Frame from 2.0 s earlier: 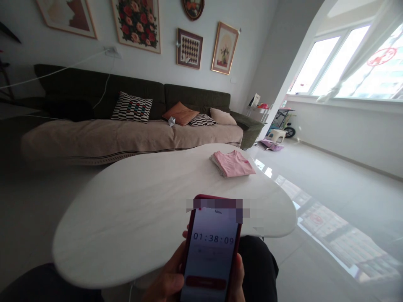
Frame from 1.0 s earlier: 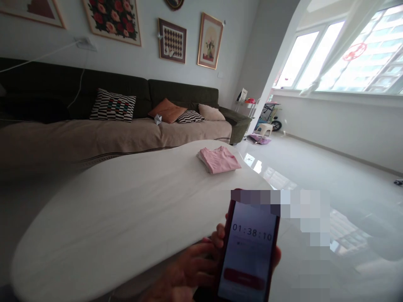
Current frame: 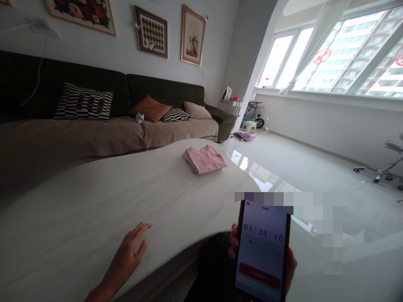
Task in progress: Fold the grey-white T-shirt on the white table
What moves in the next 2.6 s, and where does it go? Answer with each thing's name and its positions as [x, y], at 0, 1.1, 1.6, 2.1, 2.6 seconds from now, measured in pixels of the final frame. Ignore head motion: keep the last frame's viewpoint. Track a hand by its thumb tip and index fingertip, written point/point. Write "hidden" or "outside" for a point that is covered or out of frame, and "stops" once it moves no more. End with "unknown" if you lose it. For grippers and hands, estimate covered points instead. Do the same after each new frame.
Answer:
smartphone in a maroon case: [263, 249] [231, 186] stops
stack of folded pink and white clothes: [205, 159] [205, 159] [205, 159] [182, 154] [87, 212]
right hand: [292, 245]/[246, 223] [227, 183]/[232, 180] [223, 166]/[230, 166] [183, 150]/[185, 150] [143, 191]/[148, 186]

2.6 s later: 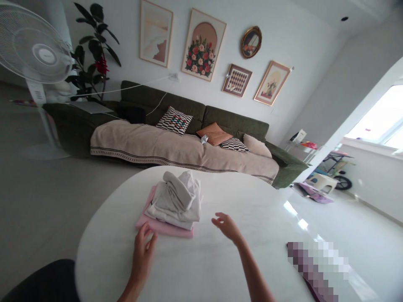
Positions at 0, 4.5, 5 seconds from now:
stack of folded pink and white clothes: [170, 211] [150, 202] [150, 202]
grey-white T-shirt: [180, 190] [195, 248] [211, 261]
left hand: [155, 232]/[149, 223] [192, 246]/[195, 248] [201, 239]/[193, 239]

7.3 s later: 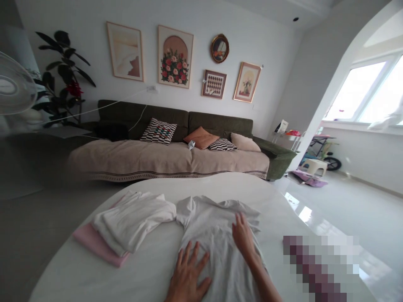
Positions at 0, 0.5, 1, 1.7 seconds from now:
grey-white T-shirt: [220, 252] [218, 240] [222, 238] [221, 257]
left hand: [210, 282]/[210, 255] [201, 271]/[207, 256] [204, 276]/[207, 256] [211, 280]/[207, 251]
right hand: [239, 227]/[240, 216] [220, 209]/[224, 202] [188, 212]/[194, 203] [266, 284]/[267, 262]

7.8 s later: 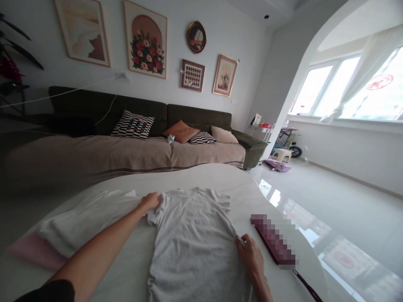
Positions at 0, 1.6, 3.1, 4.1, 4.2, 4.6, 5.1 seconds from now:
grey-white T-shirt: [194, 243] [206, 252] [194, 248] [193, 245] [193, 244] [189, 245] [184, 252]
left hand: [161, 199]/[159, 196] [165, 188]/[163, 189] [182, 208]/[179, 199] [171, 261]/[169, 238] stops
right hand: [240, 241]/[240, 242] [190, 297]/[178, 295] [147, 289]/[151, 261] [219, 208]/[222, 210] [217, 207]/[221, 208] [207, 195]/[209, 192] [187, 214]/[188, 207]

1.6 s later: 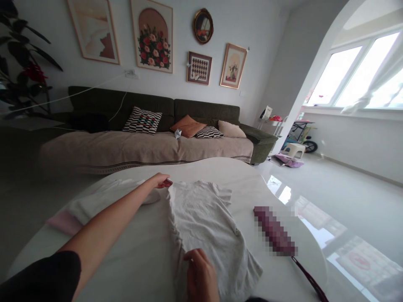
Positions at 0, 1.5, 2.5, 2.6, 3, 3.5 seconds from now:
grey-white T-shirt: [208, 235] [197, 232] [196, 230] [196, 229] [193, 229] [188, 234]
left hand: [171, 178]/[169, 179] [187, 197]/[185, 189] [176, 240]/[175, 221] stops
right hand: [191, 268]/[180, 265] [156, 261]/[159, 239] [222, 199]/[225, 201] [221, 198]/[224, 199] [211, 186]/[213, 183] [192, 202]/[193, 196]

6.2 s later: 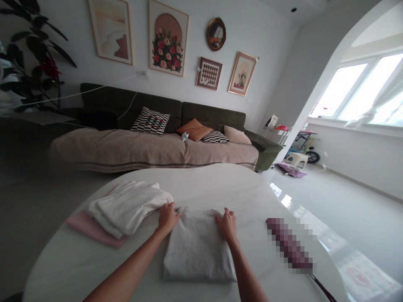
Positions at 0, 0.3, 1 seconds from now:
left hand: [181, 214]/[180, 208] [182, 205]/[181, 204] [161, 278]/[175, 260]
right hand: [220, 217]/[222, 210] [221, 208]/[219, 205] [204, 266]/[195, 255]

